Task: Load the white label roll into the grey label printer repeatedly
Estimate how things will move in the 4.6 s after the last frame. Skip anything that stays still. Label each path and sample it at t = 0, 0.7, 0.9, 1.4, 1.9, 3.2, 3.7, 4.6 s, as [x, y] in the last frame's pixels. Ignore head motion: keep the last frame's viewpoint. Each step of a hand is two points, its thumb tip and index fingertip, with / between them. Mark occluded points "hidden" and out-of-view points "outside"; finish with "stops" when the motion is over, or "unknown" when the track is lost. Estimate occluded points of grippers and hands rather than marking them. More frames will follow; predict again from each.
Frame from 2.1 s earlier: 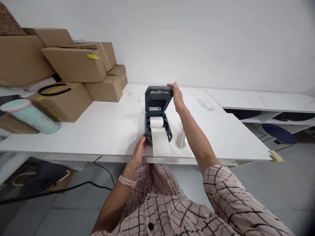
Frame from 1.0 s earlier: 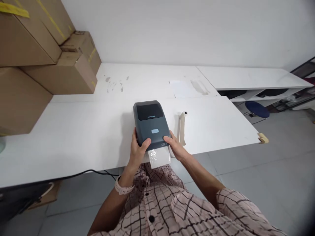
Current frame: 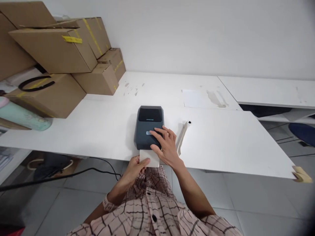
grey label printer: [150, 128] [149, 128] [149, 129] [146, 118] [149, 113] [152, 117] stops
large white label roll: [150, 158] [170, 116] stops
small white paper roll: [188, 125] [188, 125] [188, 125] [188, 125] [188, 125] [188, 125] [180, 117] [147, 128]
left hand: [152, 159]/[146, 166] [134, 141]/[133, 130] [130, 141]/[133, 130] [132, 113]/[132, 105] [140, 127]/[139, 119] [140, 128]/[140, 120] [140, 127]/[140, 120] [144, 126]/[140, 118]
right hand: [150, 145]/[149, 133] [159, 147]/[165, 133] [161, 146]/[165, 133] [159, 107]/[169, 90] [149, 96]/[156, 77] [184, 122]/[185, 105] [176, 122]/[169, 114] [145, 143]/[139, 140]

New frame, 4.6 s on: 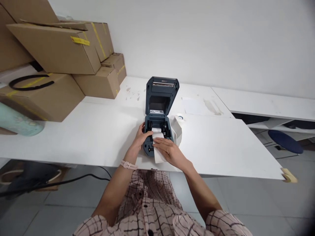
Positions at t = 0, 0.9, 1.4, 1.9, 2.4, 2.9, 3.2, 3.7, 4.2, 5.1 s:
grey label printer: [159, 120] [160, 120] [161, 131] [159, 136] [160, 134] [160, 133] [160, 131] [161, 126] [160, 118] [158, 120]
small white paper roll: [157, 132] [158, 133] [159, 157] [159, 157] [159, 157] [157, 161] [156, 160] [158, 132] [158, 129] [194, 133]
left hand: [152, 131]/[146, 122] [158, 147]/[144, 134] [148, 149]/[138, 138] [156, 142]/[151, 135] [151, 150]/[143, 144] [164, 159]/[158, 167] [162, 161]/[157, 169] [151, 130]/[145, 122] [151, 132]/[148, 116] [149, 132]/[147, 116]
right hand: [157, 148]/[150, 145] [183, 88]/[178, 79] [176, 137]/[175, 124] [169, 143]/[169, 133] [169, 143]/[175, 130] [160, 149]/[160, 140] [159, 147]/[159, 140] [184, 123]/[186, 110] [159, 126]/[154, 127] [193, 136]/[191, 132]

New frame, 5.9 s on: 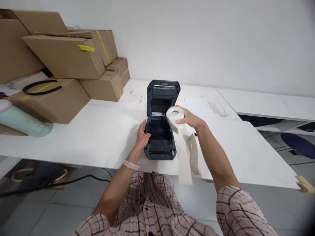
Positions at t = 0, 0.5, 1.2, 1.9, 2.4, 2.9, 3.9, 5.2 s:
grey label printer: [161, 123] [161, 121] [161, 121] [161, 124] [161, 136] [161, 136] [160, 134] [161, 121]
large white label roll: [175, 116] [158, 132] [158, 131] [162, 170] stops
left hand: [151, 135]/[146, 120] [151, 136]/[146, 120] [152, 133]/[146, 124] [148, 147]/[138, 136] [156, 143]/[148, 131] [151, 153]/[140, 143] [149, 152]/[144, 139] [150, 134]/[145, 125]
right hand: [174, 123]/[168, 112] [153, 138]/[151, 127] [153, 160]/[151, 144] [185, 96]/[174, 88] [171, 142]/[172, 132] [171, 143]/[174, 132] [156, 152]/[155, 143] [170, 89]/[179, 78]

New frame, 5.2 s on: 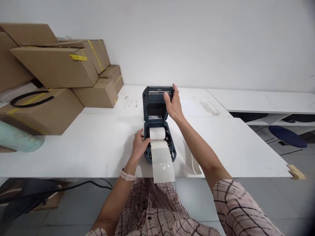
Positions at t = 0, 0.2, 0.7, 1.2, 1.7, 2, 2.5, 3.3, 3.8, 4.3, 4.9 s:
grey label printer: [158, 124] [158, 123] [159, 122] [159, 126] [158, 126] [160, 126] [160, 124] [160, 124] [160, 123] [161, 126] [159, 138]
large white label roll: [157, 134] [157, 134] [157, 133] [184, 116] [178, 125] stops
small white paper roll: [193, 161] [193, 161] [193, 161] [193, 161] [193, 161] [193, 135] [158, 137] [157, 137] [159, 139] [160, 140] [161, 168]
left hand: [148, 138]/[143, 129] [149, 138]/[145, 130] [148, 139]/[146, 130] [148, 140]/[147, 130] [147, 139]/[147, 130] [148, 139]/[150, 129] [149, 138]/[148, 128] [154, 135]/[148, 127] [161, 145]/[159, 132] [165, 180]/[168, 178] [156, 144]/[150, 136]
right hand: [165, 93]/[172, 82] [162, 90]/[170, 78] [158, 142]/[150, 130] [185, 123]/[179, 108] [191, 129]/[187, 115] [192, 140]/[186, 136] [158, 138]/[154, 134] [160, 154]/[155, 148] [163, 161]/[157, 155] [187, 91]/[174, 88] [169, 145]/[173, 133]

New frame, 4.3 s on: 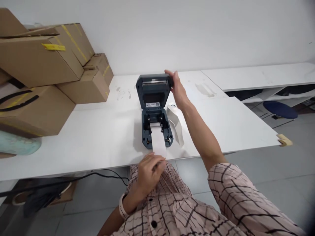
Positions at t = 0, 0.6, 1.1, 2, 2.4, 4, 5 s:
grey label printer: [156, 113] [156, 126] [156, 126] [157, 121] [155, 113] stops
small white paper roll: [155, 127] [160, 152] [161, 152] [159, 137] [159, 137] [185, 113] [191, 122]
left hand: [163, 162]/[166, 160] [151, 131]/[146, 124] [163, 152]/[159, 161] [139, 133]/[137, 129] [149, 125]/[142, 115] [145, 127]/[141, 114] [144, 127]/[137, 114]
right hand: [176, 71]/[163, 70] [165, 130]/[168, 119] [167, 130]/[169, 118] [174, 127]/[175, 112] [163, 88]/[168, 71] [186, 122]/[177, 114] [172, 113]/[167, 104]

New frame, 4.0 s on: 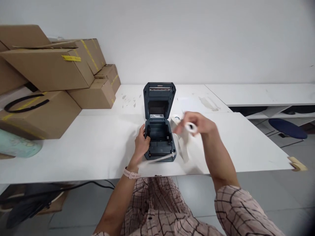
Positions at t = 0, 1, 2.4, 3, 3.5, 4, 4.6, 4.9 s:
grey label printer: [159, 125] [159, 124] [155, 122] [156, 122] [160, 132] [157, 136] stops
large white label roll: [176, 121] [174, 120] [155, 132] [156, 132] [164, 171] [164, 171] [164, 171] [165, 173]
small white paper roll: [190, 128] [196, 137] stops
left hand: [148, 137]/[145, 124] [147, 138]/[141, 124] [146, 136]/[140, 126] [165, 155]/[164, 145] [140, 160]/[138, 151] [155, 146]/[146, 137] [156, 161]/[142, 153] [164, 173]/[161, 177]
right hand: [192, 138]/[182, 129] [176, 125]/[171, 115] [154, 168]/[152, 150] [176, 107]/[170, 103] [182, 120]/[169, 111] unknown

